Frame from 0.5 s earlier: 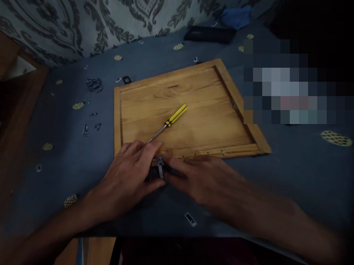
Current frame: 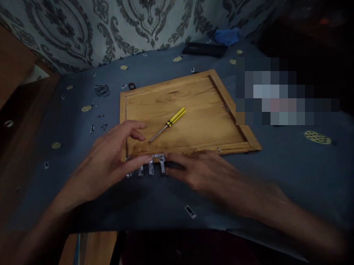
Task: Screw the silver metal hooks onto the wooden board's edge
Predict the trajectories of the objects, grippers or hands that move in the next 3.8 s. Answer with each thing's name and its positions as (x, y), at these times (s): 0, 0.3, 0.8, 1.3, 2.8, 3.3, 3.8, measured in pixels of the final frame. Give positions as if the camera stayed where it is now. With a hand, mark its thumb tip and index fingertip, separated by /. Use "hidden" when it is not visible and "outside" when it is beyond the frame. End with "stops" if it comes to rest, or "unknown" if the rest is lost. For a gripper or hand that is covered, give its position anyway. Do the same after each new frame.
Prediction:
left hand: (150, 156)/(147, 128) (141, 142)/(139, 131) (108, 118)/(108, 114) (90, 117)/(91, 113) (96, 109)/(94, 105) stops
right hand: (181, 170)/(160, 173) (182, 170)/(163, 173) (185, 173)/(164, 175) (183, 169)/(157, 172) (186, 163)/(158, 168) (185, 165)/(161, 172) (183, 165)/(161, 171)

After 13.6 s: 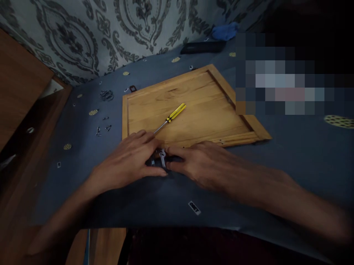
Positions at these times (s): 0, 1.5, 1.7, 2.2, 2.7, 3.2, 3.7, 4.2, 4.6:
yellow and black screwdriver: (169, 119) (169, 119) (169, 119) (172, 120) (179, 104) (156, 112) (156, 123) (155, 125) (155, 129)
right hand: (176, 167)/(166, 171) (182, 167)/(164, 173) (182, 152)/(162, 155) (188, 114)/(182, 114) (174, 101)/(190, 96) (148, 98)/(172, 109) (140, 119)/(168, 118) (141, 120)/(166, 122) (140, 129)/(164, 127)

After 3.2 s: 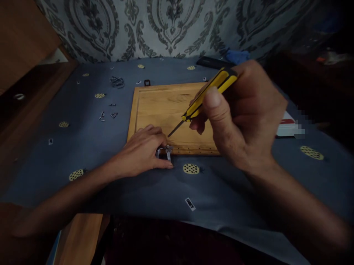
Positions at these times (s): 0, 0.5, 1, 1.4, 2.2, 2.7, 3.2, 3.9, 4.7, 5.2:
yellow and black screwdriver: (198, 105) (187, 117) (185, 119) (184, 123) (174, 123) (192, 118) (186, 124) (183, 125) (191, 123) (186, 126)
right hand: (201, 90)/(213, 107) (182, 108)/(196, 115) (184, 109)/(191, 119) (175, 118)/(190, 123) (161, 130)/(163, 112) (174, 118)/(195, 117) (172, 126)/(190, 122) (166, 134)/(185, 129) (173, 128)/(201, 121) (170, 134)/(193, 126)

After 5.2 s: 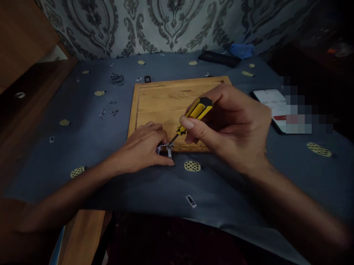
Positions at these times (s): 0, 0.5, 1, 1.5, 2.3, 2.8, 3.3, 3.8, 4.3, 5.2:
yellow and black screwdriver: (188, 121) (185, 125) (191, 121) (188, 124) (181, 118) (177, 117) (188, 115) (188, 117) (187, 122) (181, 116)
right hand: (170, 130)/(195, 121) (169, 138)/(189, 123) (174, 125)/(196, 121) (170, 133)/(194, 127) (160, 127)/(190, 118) (160, 125)/(181, 114) (171, 118)/(197, 112) (172, 119)/(197, 117) (167, 129)/(194, 118) (165, 125)/(182, 114)

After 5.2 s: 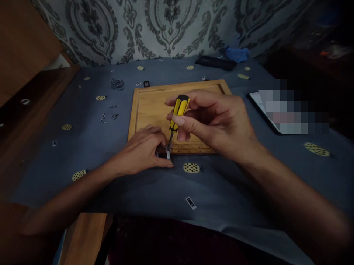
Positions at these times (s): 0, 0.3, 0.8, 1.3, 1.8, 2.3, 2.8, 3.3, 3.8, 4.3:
yellow and black screwdriver: (176, 120) (184, 116) (183, 119) (179, 123) (179, 124) (192, 116) (183, 122) (180, 123) stops
right hand: (161, 128)/(178, 117) (169, 114)/(194, 108) (167, 121)/(191, 115) (169, 128)/(179, 115) (165, 131)/(178, 119) (178, 111)/(202, 107) (169, 125)/(195, 117) (169, 126)/(175, 118) (167, 125)/(184, 119) (167, 131)/(184, 122)

